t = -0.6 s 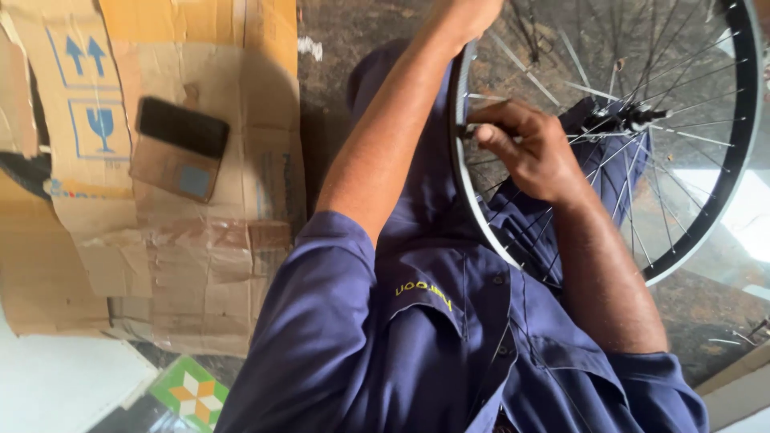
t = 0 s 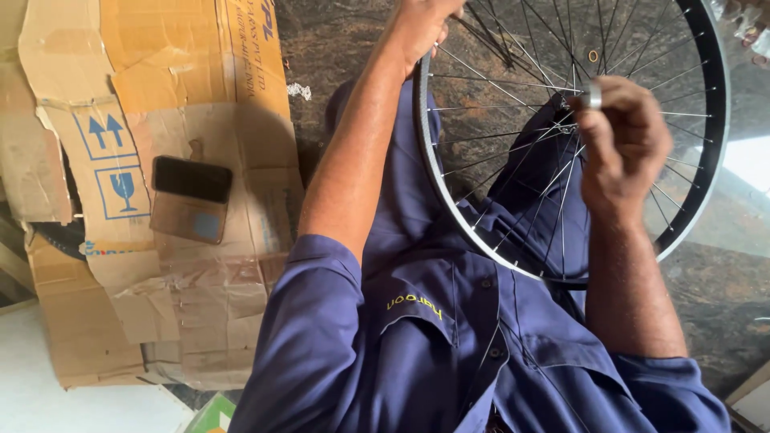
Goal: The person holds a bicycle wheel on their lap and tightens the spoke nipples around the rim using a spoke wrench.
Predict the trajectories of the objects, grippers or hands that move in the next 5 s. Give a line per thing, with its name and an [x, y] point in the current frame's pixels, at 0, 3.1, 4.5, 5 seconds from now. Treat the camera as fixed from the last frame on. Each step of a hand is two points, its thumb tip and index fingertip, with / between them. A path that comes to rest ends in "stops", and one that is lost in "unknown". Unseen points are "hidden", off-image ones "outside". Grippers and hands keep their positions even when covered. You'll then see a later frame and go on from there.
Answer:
round metal spoke wrench: [592, 96] [525, 72] [439, 118] [438, 124]
left hand: outside/[458, 15] [442, 75]/[430, 29] unknown
right hand: [590, 111]/[596, 111] [517, 87]/[536, 79] [443, 120]/[448, 110] [444, 143]/[439, 109]

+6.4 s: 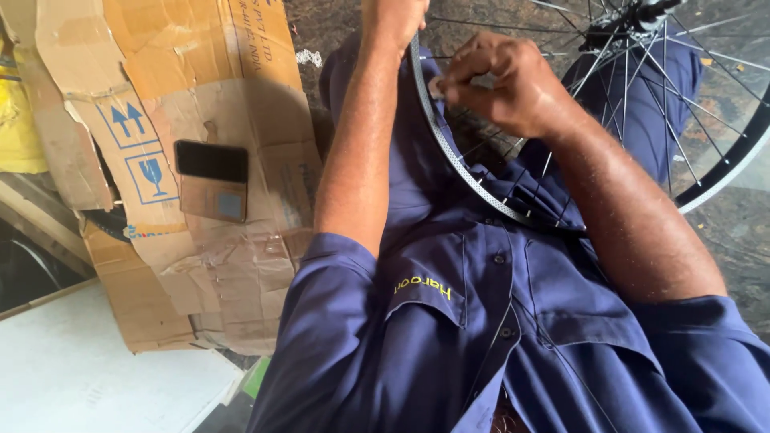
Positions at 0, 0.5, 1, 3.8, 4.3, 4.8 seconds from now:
black spoked bicycle wheel: [611, 30] [617, 26] [613, 31] [604, 36] [596, 39] [595, 44]
round metal spoke wrench: [438, 88] [437, 88] [436, 97] [433, 104] stops
left hand: outside/[423, 4] outside/[426, 3] outside/[426, 11] outside/[413, 13] outside/[408, 6] outside/[407, 9]
right hand: [444, 94]/[447, 85] [438, 103]/[434, 69] [448, 102]/[441, 71] [441, 103]/[441, 97] [445, 123]/[441, 99] [445, 117]/[450, 94]

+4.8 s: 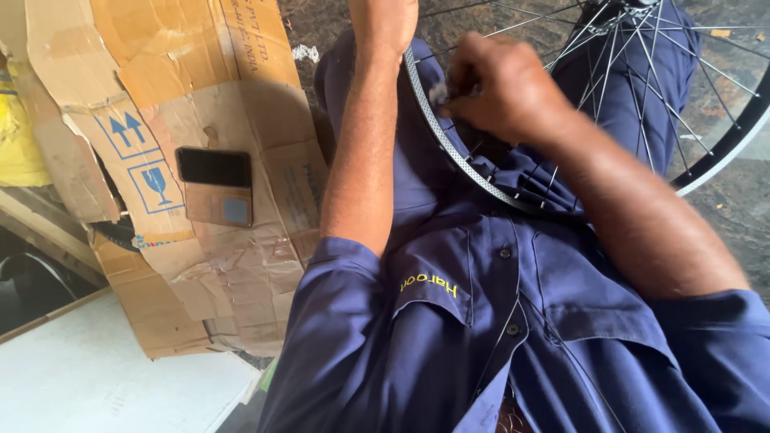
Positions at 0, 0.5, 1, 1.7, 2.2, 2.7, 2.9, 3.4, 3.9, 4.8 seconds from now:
black spoked bicycle wheel: [604, 22] [601, 23] [603, 24] [604, 21] [603, 13] [594, 23] [608, 15] [619, 30] [596, 32] [597, 31]
round metal spoke wrench: [439, 96] [437, 110] [446, 108] [442, 116] [448, 112] [444, 120] [456, 141] [474, 62] [445, 91] [438, 89]
left hand: outside outside/[403, 13] outside/[405, 10] outside outside outside outside outside/[406, 8] stops
right hand: [450, 108]/[454, 85] [450, 116]/[450, 85] [459, 137]/[441, 79] [438, 118]/[439, 83] [460, 123]/[456, 100] [440, 136]/[428, 96] [466, 150]/[452, 127] [478, 91]/[484, 68] [453, 91]/[452, 68] [447, 101]/[438, 66]

